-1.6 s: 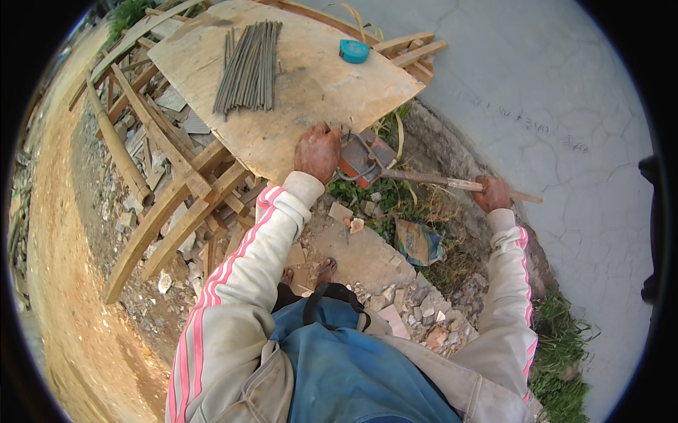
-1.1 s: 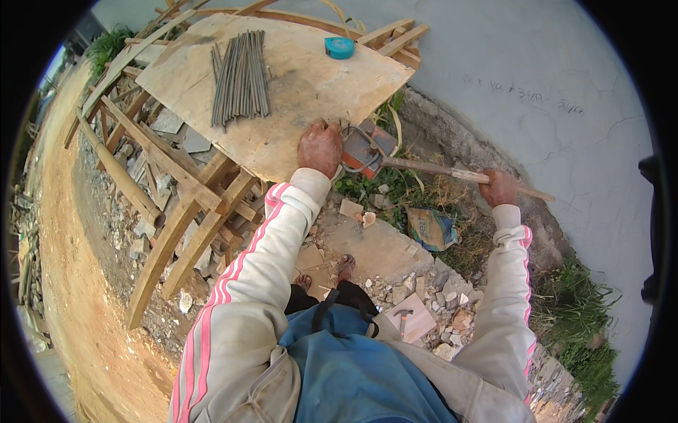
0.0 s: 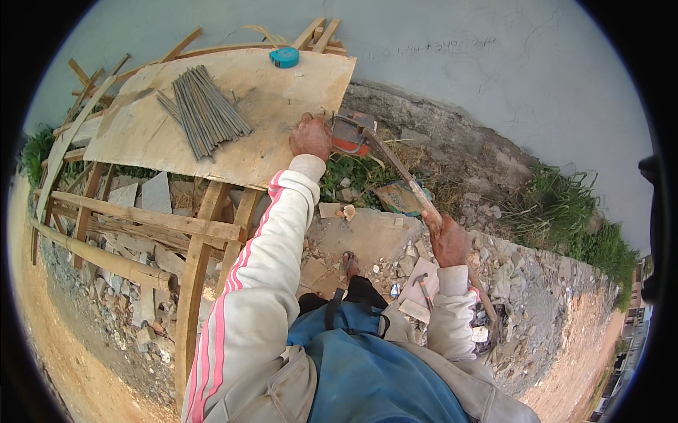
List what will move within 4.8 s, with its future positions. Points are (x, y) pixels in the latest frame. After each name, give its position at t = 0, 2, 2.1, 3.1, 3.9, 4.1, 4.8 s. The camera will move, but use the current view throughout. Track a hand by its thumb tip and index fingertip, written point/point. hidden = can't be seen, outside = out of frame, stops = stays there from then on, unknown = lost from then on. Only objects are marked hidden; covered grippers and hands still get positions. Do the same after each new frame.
long rusty rebar bending lever: (422, 199) (412, 230) (414, 230) (387, 230) (420, 214) (451, 192) (429, 282)
left hand: (323, 126)/(319, 122) (410, 222)/(407, 216) (419, 237)/(416, 230) (400, 218)/(398, 233) (366, 188)/(379, 195) (348, 163)/(356, 167) (338, 132)/(336, 134)
right hand: (424, 215)/(439, 223) (452, 319)/(440, 329) (452, 321)/(440, 330) (415, 331)/(401, 348) (444, 321)/(433, 323) (441, 322)/(439, 320) (427, 299)/(431, 303)

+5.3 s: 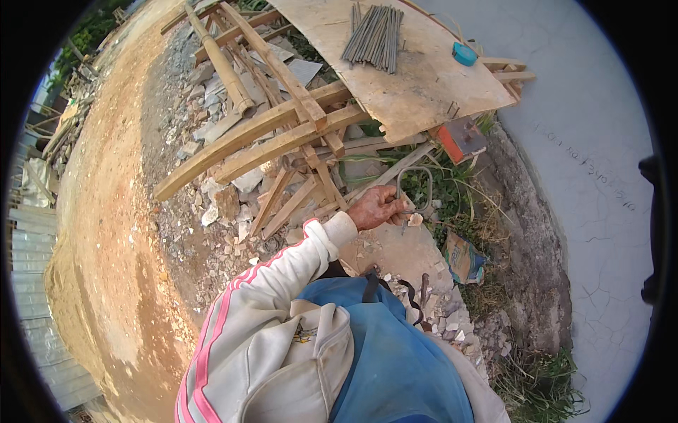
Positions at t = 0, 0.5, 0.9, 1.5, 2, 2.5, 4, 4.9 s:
long rusty rebar bending lever: (423, 298) hidden hidden hidden (364, 228) (349, 234) hidden hidden
bent rebar loop: (415, 189) (286, 257) hidden hidden hidden hidden hidden hidden
left hand: (403, 204)/(400, 208) (293, 260)/(296, 265) (249, 263)/(253, 263) outside outside outside (148, 401)/(153, 387) (363, 106)/(376, 107)
right hand: (418, 320)/(421, 323) (420, 287)/(425, 288) (406, 265)/(413, 266) (350, 232)/(356, 228) (379, 225)/(382, 220) (373, 235)/(376, 237) (359, 244)/(363, 238) (424, 248)/(426, 254)

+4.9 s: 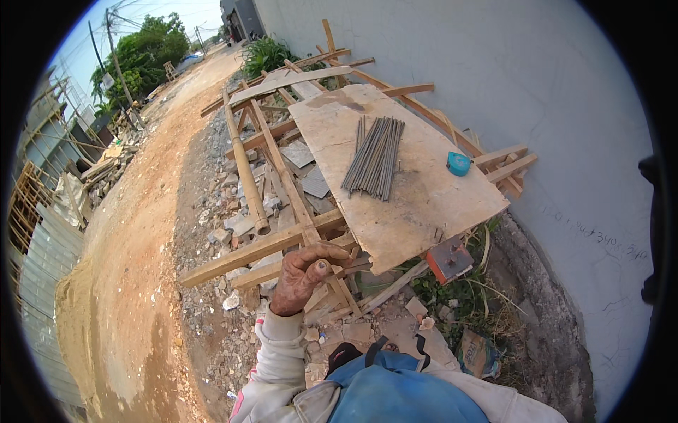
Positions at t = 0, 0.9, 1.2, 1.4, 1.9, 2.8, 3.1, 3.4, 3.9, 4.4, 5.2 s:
long rusty rebar bending lever: hidden (492, 328) (575, 323) (571, 351) (514, 295) (502, 292) (494, 281) (497, 279) (491, 288) (492, 288) (510, 323)
thin steel rebar rod: hidden (356, 156) (359, 147) (392, 151) (464, 238) (458, 268) (456, 260) (455, 260) (455, 259) (455, 262) (457, 283)
left hand: (327, 266)/(347, 257) (355, 169)/(348, 173) (349, 164)/(349, 169) (390, 199)/(392, 200) (470, 283)/(472, 290) (462, 297)/(461, 292) (443, 267)/(447, 249) (446, 272)/(451, 251) (437, 263)/(446, 248) (437, 251)/(445, 224) (446, 243)/(441, 220)
right hand: (428, 352)/(431, 358) (468, 362)/(458, 367) (499, 359)/(495, 363) (520, 344)/(512, 350) (478, 325)/(479, 325) (483, 335)/(482, 349) (482, 328)/(485, 338) (483, 326)/(485, 339) (476, 332)/(481, 337) (474, 334)/(478, 340) (527, 350)/(534, 352)

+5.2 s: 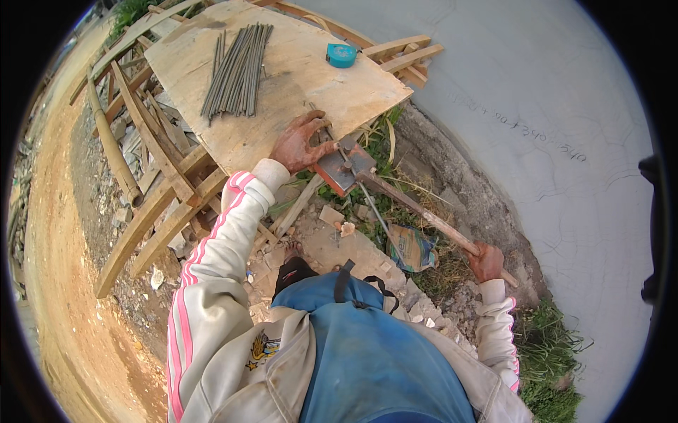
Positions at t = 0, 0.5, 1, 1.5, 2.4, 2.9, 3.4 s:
long rusty rebar bending lever: (436, 222) (436, 187) (435, 191) (431, 203) (390, 270) (391, 258) (386, 271)
thin steel rebar rod: (362, 189) (363, 191) (364, 194) (359, 194) (353, 182) (339, 191) (341, 192)
left hand: (337, 147)/(326, 122) (335, 149)/(326, 124) (335, 148)/(326, 124) (335, 146)/(327, 122) (335, 138)/(336, 117) (338, 140)/(338, 117) (346, 144)/(346, 122)
right hand: (464, 250)/(472, 251) (470, 195)/(481, 198) (475, 211)/(485, 209) (502, 244)/(511, 248) (396, 356)/(408, 369) (408, 356)/(414, 369) (378, 371)/(383, 386)

